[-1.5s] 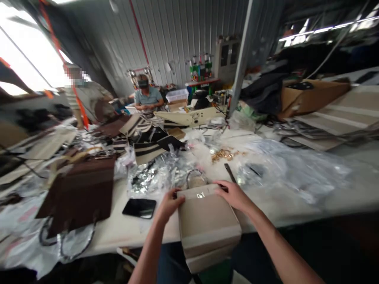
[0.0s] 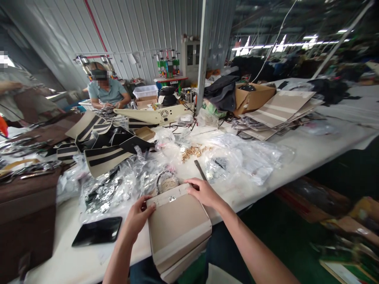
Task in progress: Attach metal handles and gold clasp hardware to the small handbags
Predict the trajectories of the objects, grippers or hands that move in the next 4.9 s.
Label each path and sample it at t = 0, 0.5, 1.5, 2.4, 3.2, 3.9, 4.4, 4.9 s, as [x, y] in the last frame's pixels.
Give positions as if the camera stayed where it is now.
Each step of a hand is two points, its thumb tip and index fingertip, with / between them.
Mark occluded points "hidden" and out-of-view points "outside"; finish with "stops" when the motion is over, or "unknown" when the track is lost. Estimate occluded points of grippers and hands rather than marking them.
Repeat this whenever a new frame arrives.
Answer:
right hand: [188, 189]/[183, 183] [187, 190]/[183, 183] [170, 171]/[168, 172] [157, 177]/[162, 174] [157, 174]/[161, 176] [158, 167]/[157, 169] [156, 170]/[157, 167] [157, 176]/[160, 167]

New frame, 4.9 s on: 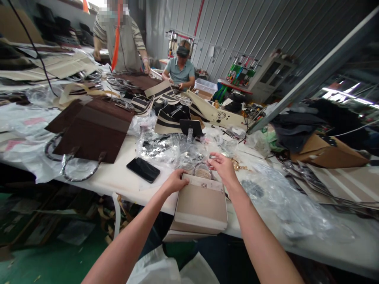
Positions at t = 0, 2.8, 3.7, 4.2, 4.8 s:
small beige handbag: [201, 205] [207, 189] [199, 210] stops
right hand: [208, 160]/[209, 155] [194, 180]/[187, 178] [190, 182]/[188, 182] [192, 178]/[190, 175] [189, 178]/[187, 177]

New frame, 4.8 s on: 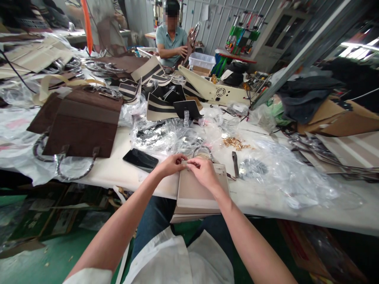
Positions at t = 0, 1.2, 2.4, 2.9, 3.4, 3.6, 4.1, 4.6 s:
small beige handbag: [200, 193] [202, 190] [197, 190] [202, 173] [201, 181] [205, 191] stops
left hand: [187, 167]/[187, 163] [188, 166]/[187, 162] [187, 168]/[186, 161] [184, 169]/[186, 162] [185, 169]/[186, 162] [188, 167]/[187, 160] [189, 166]/[187, 161] [190, 162]/[192, 156]
right hand: [188, 165]/[186, 164] [189, 170]/[187, 165] [211, 179]/[206, 179] unknown

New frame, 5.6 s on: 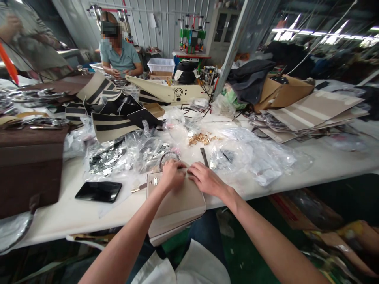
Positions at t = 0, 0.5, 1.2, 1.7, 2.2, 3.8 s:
right hand: [190, 176]/[186, 176] [190, 176]/[187, 177] [189, 176]/[186, 178] [189, 174]/[187, 170] [189, 173]/[184, 170] [195, 150]/[198, 147]

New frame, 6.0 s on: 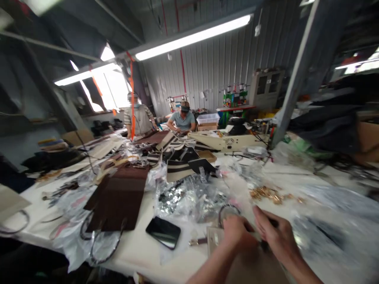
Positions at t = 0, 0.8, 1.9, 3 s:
small beige handbag: [216, 242] [245, 280] stops
flat dark metal tool: [269, 229] [266, 229] [261, 227] [266, 229]
right hand: [249, 206]/[260, 228] [254, 207]/[264, 230] [250, 205]/[262, 228] [258, 195]/[271, 219]

